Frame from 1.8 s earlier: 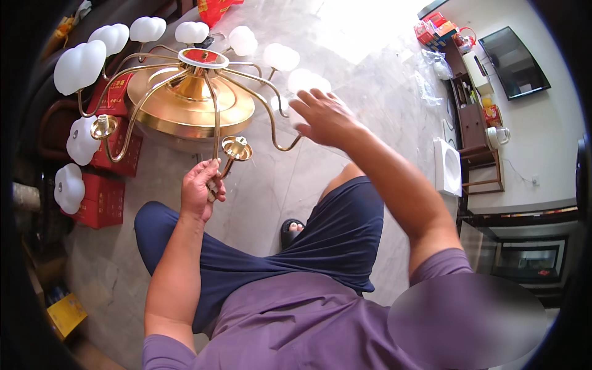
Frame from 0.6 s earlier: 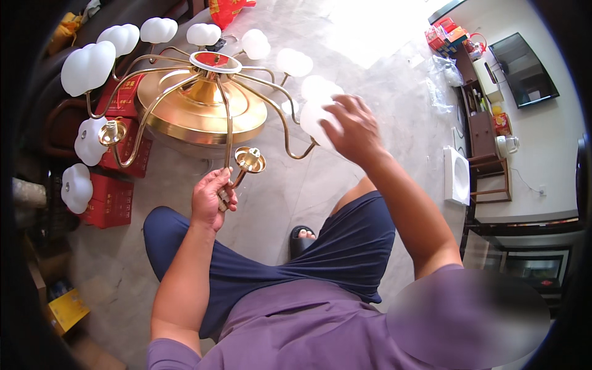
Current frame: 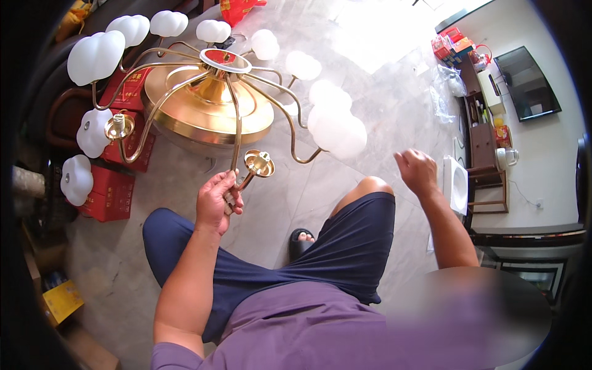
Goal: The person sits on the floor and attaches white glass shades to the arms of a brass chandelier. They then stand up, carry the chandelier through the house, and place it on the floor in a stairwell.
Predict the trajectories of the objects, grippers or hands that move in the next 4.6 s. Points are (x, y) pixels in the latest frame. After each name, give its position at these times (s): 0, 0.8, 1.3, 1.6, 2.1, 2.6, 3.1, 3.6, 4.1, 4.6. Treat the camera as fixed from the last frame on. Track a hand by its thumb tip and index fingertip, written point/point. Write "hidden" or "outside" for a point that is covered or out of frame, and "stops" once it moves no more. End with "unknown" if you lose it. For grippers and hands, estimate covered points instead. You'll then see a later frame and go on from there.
brass chandelier: (210, 98) (211, 99) (221, 96) (224, 92) (233, 92) (242, 91) (241, 94) (240, 93) (241, 90) (236, 88)
white flower-shaped glass shade: (338, 130) (338, 130) (338, 130) (328, 129) (330, 132) (328, 131) (317, 125) (322, 127) stops
left hand: (231, 173)/(236, 177) (221, 171)/(230, 176) (300, 151)/(295, 145) (298, 127)/(304, 115) (306, 146)/(304, 122) (306, 160)/(312, 140) (293, 150)/(294, 127) (298, 141)/(292, 119) (296, 142)/(297, 122) (293, 143)/(287, 119)
right hand: (397, 157)/(404, 160) (376, 163)/(385, 158) (371, 126)/(367, 134) (362, 126)/(345, 131) (373, 126)/(351, 131) (381, 121)/(359, 122) (364, 113)/(344, 115) (371, 117)/(339, 116) (369, 121)/(346, 128) (370, 122)/(351, 121)

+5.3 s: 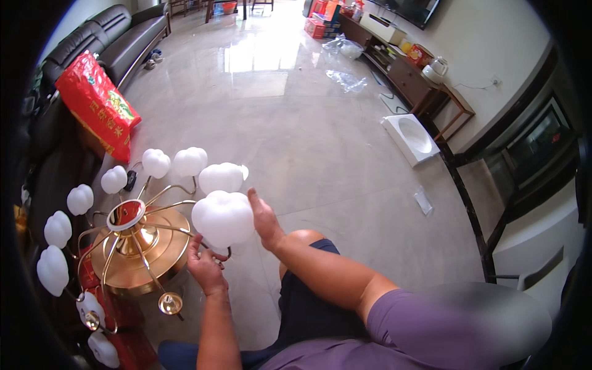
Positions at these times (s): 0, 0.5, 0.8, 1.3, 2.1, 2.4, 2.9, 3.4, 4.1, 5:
white flower-shaped glass shade: (223, 218) (229, 215) (231, 215) (231, 214) (231, 211) (230, 214) (239, 204) (236, 209) (247, 182) (243, 243)
left hand: (211, 251)/(202, 232) (204, 253)/(193, 234) (209, 249)/(200, 229) (204, 250)/(196, 232) (209, 248)/(198, 230) (210, 247)/(199, 225) (210, 242)/(197, 223) (217, 243)/(203, 221) (227, 236)/(211, 206) (177, 332)/(152, 289)
right hand: (252, 189)/(241, 199) (264, 179)/(257, 191) (260, 183)/(255, 191) (263, 179)/(259, 189) (266, 179)/(263, 192) (254, 185)/(250, 189) (258, 174)/(248, 183) (258, 172)/(241, 179) (273, 164)/(246, 163) (244, 224)/(192, 238)

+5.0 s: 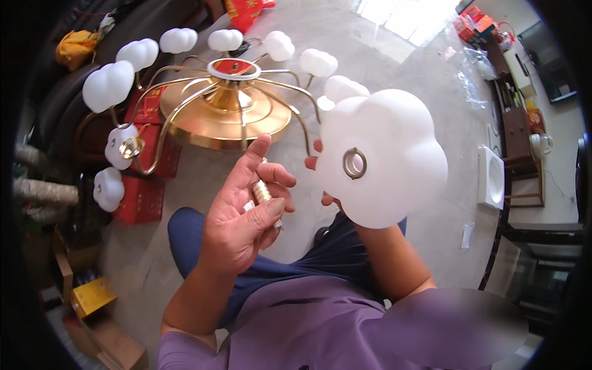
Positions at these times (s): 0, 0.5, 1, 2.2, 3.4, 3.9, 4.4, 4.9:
white flower-shaped glass shade: (382, 157) (337, 195) (324, 193) (310, 215) (97, 203) (94, 182) (93, 185) (95, 187)
bunch of small LED bulbs: (264, 199) (220, 204) (220, 198) (250, 251) (99, 219) hidden hidden hidden
left hand: (279, 203)/(267, 142) (209, 187)/(218, 167) (198, 178)/(211, 166) (283, 256)/(268, 230) (110, 220)/(99, 210) (95, 191)/(87, 180) (82, 187)/(78, 177) (161, 204)/(164, 196)
right hand: (401, 142)/(341, 122) (359, 162)/(292, 167) (350, 162)/(285, 165) (347, 179)/(292, 164) (242, 230)/(246, 232) (272, 248)/(280, 239) (273, 243)/(281, 229) (361, 124)/(369, 130)

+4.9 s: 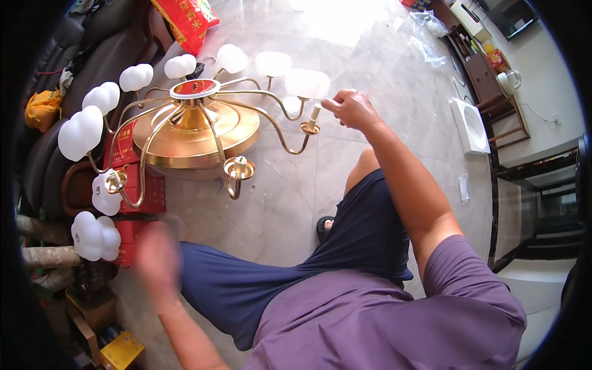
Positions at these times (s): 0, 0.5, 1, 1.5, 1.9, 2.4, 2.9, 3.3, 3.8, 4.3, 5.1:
brass chandelier: (196, 124) (196, 124) (196, 124) (196, 124) (196, 124) (196, 124) (196, 124) (195, 125) (196, 125) (195, 127) (201, 136)
bunch of small LED bulbs: hidden hidden hidden hidden hidden (268, 238) (245, 236) (237, 236) (225, 214) (216, 222) (182, 254)
small LED bulb: (315, 113) (311, 112) (315, 112) (312, 108) (334, 91) (265, 223) (251, 228) hidden hidden hidden hidden
left hand: (156, 235)/(157, 228) (237, 221)/(236, 218) (239, 214)/(240, 213) (242, 212)/(241, 211) (240, 213)/(241, 212) (247, 203)/(275, 211) (238, 210)/(252, 210) (233, 209)/(234, 205) (242, 206)/(226, 191) (232, 211)/(221, 208) (191, 241)/(187, 243)
right hand: (324, 106)/(334, 109) (304, 111)/(313, 110) (309, 111)/(314, 111) (309, 106)/(314, 108) (329, 84)/(332, 93) (264, 224)/(273, 219) (303, 131)/(312, 128) (304, 117)/(308, 121) (304, 120)/(308, 126) (305, 141)/(310, 145) (273, 186)/(283, 181)

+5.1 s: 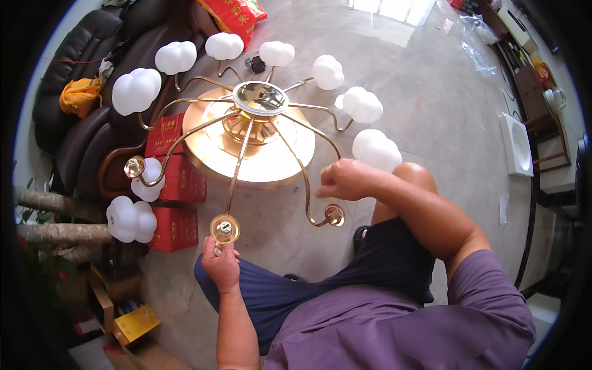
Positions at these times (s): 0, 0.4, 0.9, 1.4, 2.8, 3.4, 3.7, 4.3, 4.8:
brass chandelier: (250, 131) (248, 129) (244, 128) (241, 127) (233, 205) (246, 280) (256, 284) (386, 240) (314, 348)
bunch of small LED bulbs: (218, 249) (222, 252) (233, 250) (239, 276) hidden outside outside hidden hidden
left hand: (230, 238)/(225, 239) (232, 240)/(222, 233) (247, 244)/(240, 236) (252, 269)/(241, 253) (342, 337)/(339, 329) outside/(232, 367) outside unknown
right hand: (320, 196)/(330, 191) (246, 129)/(244, 142) (241, 130)/(241, 141) (250, 118)/(250, 124) (346, 114)/(341, 128) (361, 225)/(357, 235) (394, 195)/(395, 209) (444, 133)/(444, 126) (308, 276)/(314, 274)

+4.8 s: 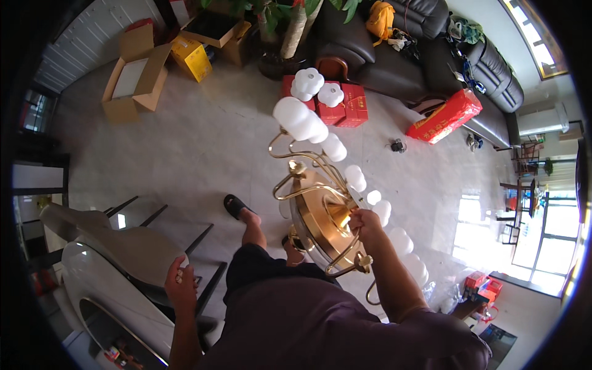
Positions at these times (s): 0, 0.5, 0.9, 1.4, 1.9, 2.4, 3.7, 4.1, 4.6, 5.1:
brass chandelier: (331, 215) (263, 188) (208, 167) (247, 175) (273, 181) (273, 190) (177, 155) (140, 127) (112, 86) (76, 71)
bunch of small LED bulbs: (179, 275) (155, 224) (139, 167) hidden hidden hidden (121, 125) (96, 124) (75, 91) (52, 85)
left hand: (189, 267)/(185, 257) (179, 208)/(173, 191) (155, 163)/(159, 165) (203, 116)/(208, 130) (264, 118)/(262, 127) (267, 122)/(266, 132) (128, 111)/(136, 121) (101, 107)/(108, 116) (80, 74)/(85, 80) (52, 76)/(58, 73)
right hand: (354, 208)/(357, 210) (287, 171)/(292, 172) (269, 142)/(273, 146) (298, 132)/(291, 142) (318, 145)/(316, 151) (332, 161)/(318, 162) (213, 89)/(224, 112) (177, 74)/(188, 92) (137, 43)/(144, 59) (99, 24)/(104, 35)

